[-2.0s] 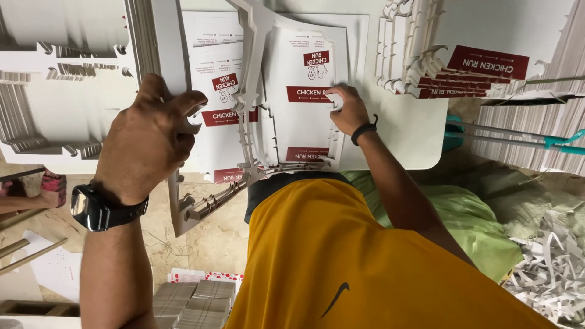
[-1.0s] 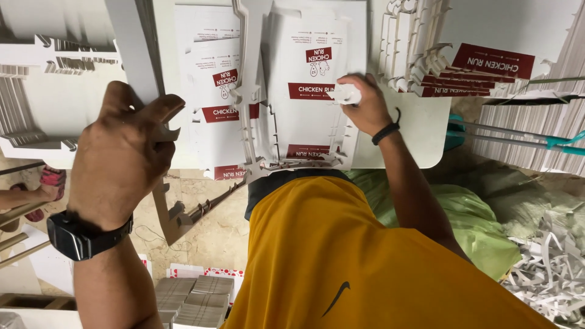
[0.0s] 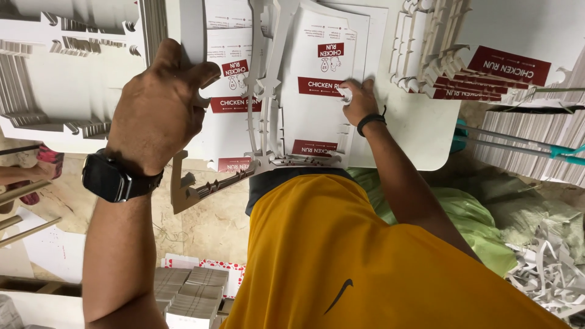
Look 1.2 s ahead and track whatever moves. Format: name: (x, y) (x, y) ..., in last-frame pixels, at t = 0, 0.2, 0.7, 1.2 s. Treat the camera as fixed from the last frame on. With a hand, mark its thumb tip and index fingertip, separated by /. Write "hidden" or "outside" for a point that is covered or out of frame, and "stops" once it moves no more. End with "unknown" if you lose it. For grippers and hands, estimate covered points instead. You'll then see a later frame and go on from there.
left hand: (188, 100)/(211, 77) (185, 104)/(207, 77) (176, 105)/(200, 77) (164, 97)/(179, 77)
right hand: (352, 107)/(340, 88) (349, 108)/(346, 87) (357, 108)/(346, 85) (370, 108)/(363, 87)

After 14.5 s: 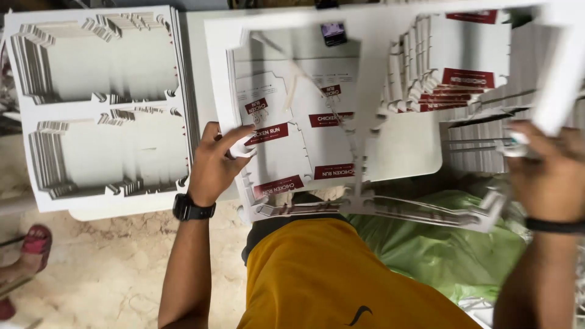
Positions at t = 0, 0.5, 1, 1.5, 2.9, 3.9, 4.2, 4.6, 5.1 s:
bundle of white die-cut cardboard frames: (366, 121) (313, 145) (314, 144) (314, 145) (325, 138) (219, 177) (159, 142) (118, 113) (123, 110)
left hand: (247, 149)/(251, 129) (251, 169)/(250, 147) (251, 172)/(249, 151) (251, 172)/(248, 151) (237, 177)/(227, 155) (96, 292)/(76, 258) (42, 289)/(35, 271) (46, 254)/(37, 231) (82, 218)/(62, 202)
right hand: (511, 154)/(513, 128) (390, 142)/(385, 128) (397, 141)/(393, 123) (397, 140)/(395, 122) (498, 142)/(498, 111) (328, 104)/(306, 70) (241, 49)/(212, 33) (132, 10)/(112, 9) (115, 17)/(98, 21)

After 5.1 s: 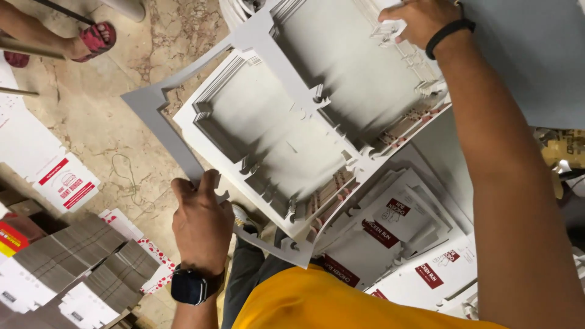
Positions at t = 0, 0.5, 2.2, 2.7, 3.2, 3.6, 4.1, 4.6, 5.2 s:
thin white die-cut cardboard frame: hidden hidden hidden hidden (398, 257) (398, 257) (390, 245) (396, 247) (390, 252)
left hand: (218, 207)/(216, 176) (233, 188)/(226, 164) (254, 165)/(241, 151) (255, 214)/(228, 194) (298, 272)/(311, 263) (344, 236)/(360, 224) (333, 222)/(354, 209) (335, 227)/(346, 214) (333, 240)/(348, 231)

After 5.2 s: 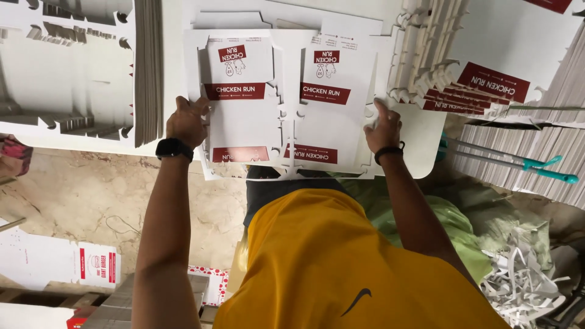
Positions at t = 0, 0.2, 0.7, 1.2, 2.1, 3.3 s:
thin white die-cut cardboard frame: (289, 105) (290, 104) (286, 106) (212, 111) (230, 92) (144, 67)
left hand: (204, 128)/(205, 110) (200, 127)/(205, 109) (203, 155)/(233, 128) (137, 165)/(156, 142) (146, 143)/(146, 118) outside
right hand: (367, 127)/(377, 100) (366, 127)/(372, 94) (368, 126)/(368, 109) (355, 126)/(360, 105) (364, 121)/(366, 98) (344, 33)/outside

